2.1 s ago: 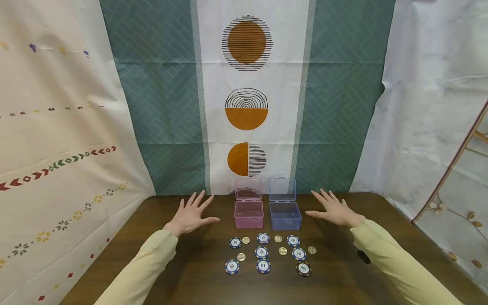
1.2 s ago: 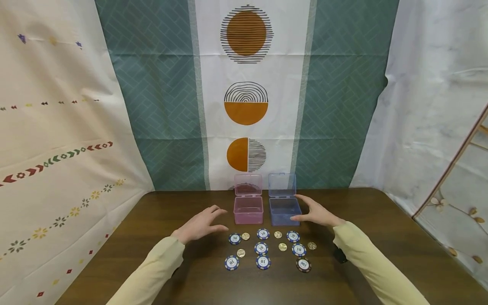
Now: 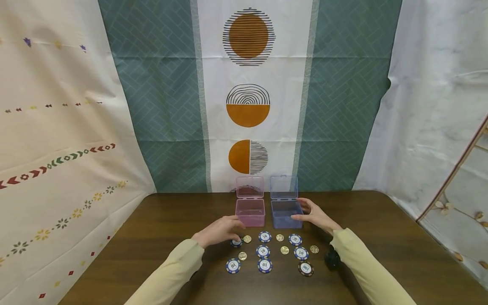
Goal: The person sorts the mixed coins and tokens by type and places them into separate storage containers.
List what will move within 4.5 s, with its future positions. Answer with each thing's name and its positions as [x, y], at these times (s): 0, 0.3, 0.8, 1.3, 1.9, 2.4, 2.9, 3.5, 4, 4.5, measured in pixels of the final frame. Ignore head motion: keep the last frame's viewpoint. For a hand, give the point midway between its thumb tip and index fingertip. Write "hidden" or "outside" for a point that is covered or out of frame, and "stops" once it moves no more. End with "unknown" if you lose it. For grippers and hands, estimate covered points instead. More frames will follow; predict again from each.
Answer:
gold coin: [247, 239] [247, 239] [248, 240] [247, 240] [248, 239] [252, 229] [254, 219] [259, 209] [268, 203] [275, 203]
left hand: [241, 236] [245, 238] [246, 240] [246, 242] [246, 238] [248, 229] [249, 220] [255, 210] [264, 204] [271, 204]

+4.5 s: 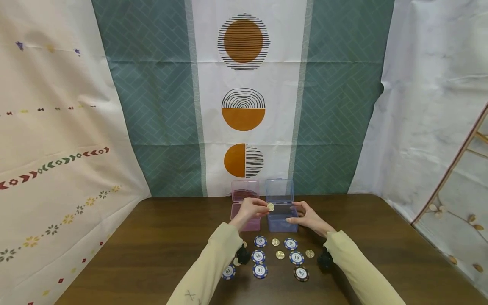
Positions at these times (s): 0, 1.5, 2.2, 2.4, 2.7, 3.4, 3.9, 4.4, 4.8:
gold coin: [271, 207] [284, 228] stops
left hand: [267, 208] [265, 209] [254, 213] [252, 214] [249, 220] [244, 236] [241, 241] stops

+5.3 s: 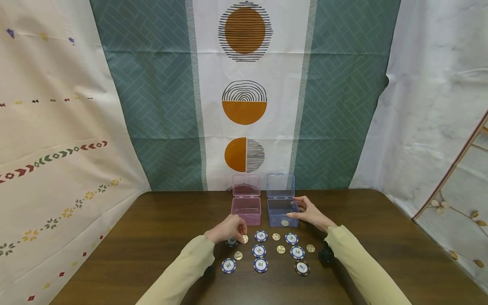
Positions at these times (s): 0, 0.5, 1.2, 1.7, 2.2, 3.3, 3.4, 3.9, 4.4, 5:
gold coin: [245, 239] [247, 236] [252, 226] [257, 217] [270, 204] [290, 218] stops
left hand: [243, 239] [244, 234] [248, 225] [253, 216] [267, 205] [271, 202] [271, 202] [267, 204] [261, 214] [244, 225]

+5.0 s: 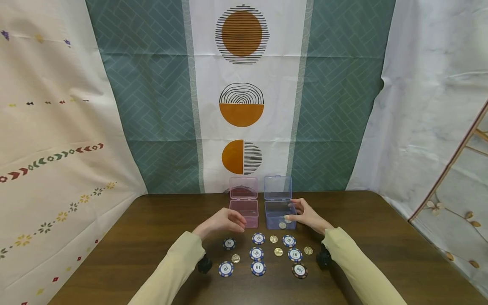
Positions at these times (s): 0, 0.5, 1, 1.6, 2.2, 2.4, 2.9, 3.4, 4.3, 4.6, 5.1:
gold coin: [236, 258] [236, 258] [236, 258] [236, 258] [238, 255] [238, 255] [239, 255] [238, 253] [243, 238] [247, 230] [250, 217]
left hand: [242, 227] [235, 239] [234, 253] [235, 257] [237, 254] [237, 254] [238, 255] [237, 253] [242, 236] [245, 227] [247, 215]

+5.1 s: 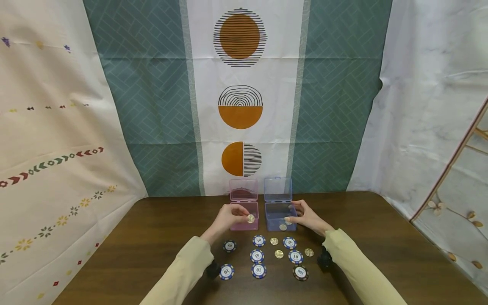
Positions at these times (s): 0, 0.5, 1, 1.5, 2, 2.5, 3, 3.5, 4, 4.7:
gold coin: [250, 219] [253, 209] [263, 202] [269, 204] [281, 221] stops
left hand: [246, 217] [248, 207] [259, 200] [265, 203] [266, 206] [267, 212] [269, 217] [271, 226] [270, 236] [273, 241]

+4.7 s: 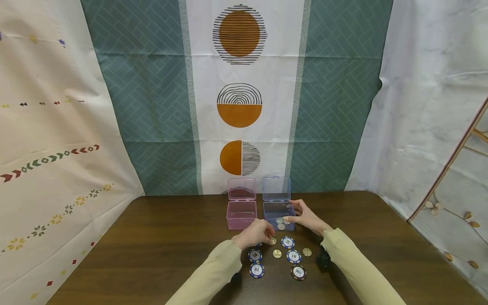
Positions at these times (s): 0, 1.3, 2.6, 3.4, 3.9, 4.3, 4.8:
gold coin: [273, 241] [272, 241] [273, 224] [269, 211] [271, 209] [271, 209] [280, 222]
left hand: [272, 241] [270, 243] [270, 224] [265, 211] [267, 210] stops

